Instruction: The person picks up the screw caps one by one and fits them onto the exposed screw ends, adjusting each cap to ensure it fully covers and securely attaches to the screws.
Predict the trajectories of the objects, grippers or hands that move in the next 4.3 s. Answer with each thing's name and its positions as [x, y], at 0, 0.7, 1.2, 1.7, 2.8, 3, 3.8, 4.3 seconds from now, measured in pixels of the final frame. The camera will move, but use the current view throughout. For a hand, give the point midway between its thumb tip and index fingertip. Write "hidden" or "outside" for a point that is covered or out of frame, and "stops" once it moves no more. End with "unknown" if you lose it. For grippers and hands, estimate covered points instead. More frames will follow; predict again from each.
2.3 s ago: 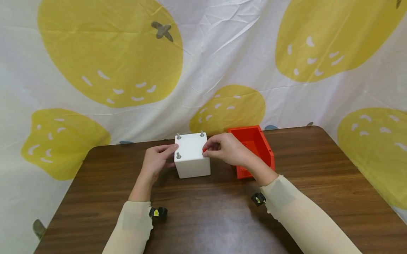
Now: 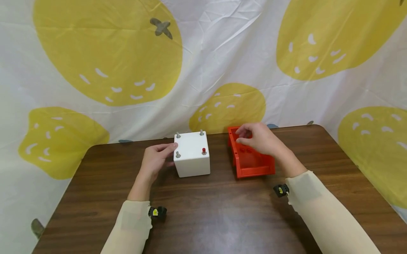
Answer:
small red screw cap: hidden hidden hidden hidden hidden hidden [232, 131] [223, 131]
right hand: [237, 138] [240, 141] [241, 145] [243, 146] [239, 144] [238, 141] [232, 134] [222, 133]

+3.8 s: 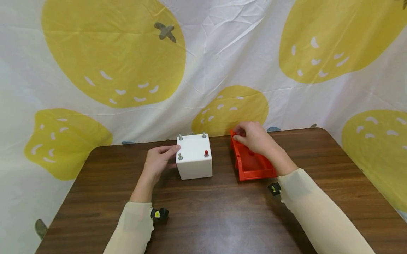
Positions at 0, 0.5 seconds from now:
small red screw cap: [234, 133] [225, 133]
right hand: [235, 136] [225, 135]

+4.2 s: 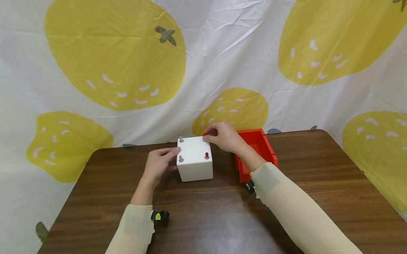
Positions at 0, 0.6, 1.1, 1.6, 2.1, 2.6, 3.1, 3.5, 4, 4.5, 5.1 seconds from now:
right hand: [206, 137] [206, 137] [209, 137] [214, 136] [222, 134] [230, 134] [238, 137] [242, 140] [247, 146] [249, 149] [249, 151]

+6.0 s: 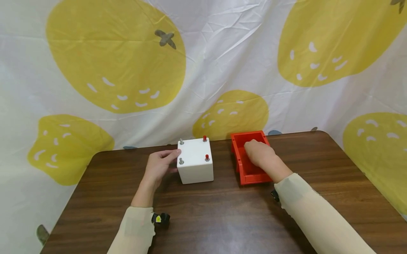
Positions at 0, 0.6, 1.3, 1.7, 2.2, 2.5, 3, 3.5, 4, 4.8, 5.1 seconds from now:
small red screw cap: hidden hidden hidden [231, 142] [221, 142] [216, 142] [203, 145] [190, 152] [183, 156] stops
right hand: [248, 153] [247, 152] [239, 148] [232, 145] [221, 144] [216, 144] [204, 147] [193, 153] [186, 155] [184, 158] [184, 159]

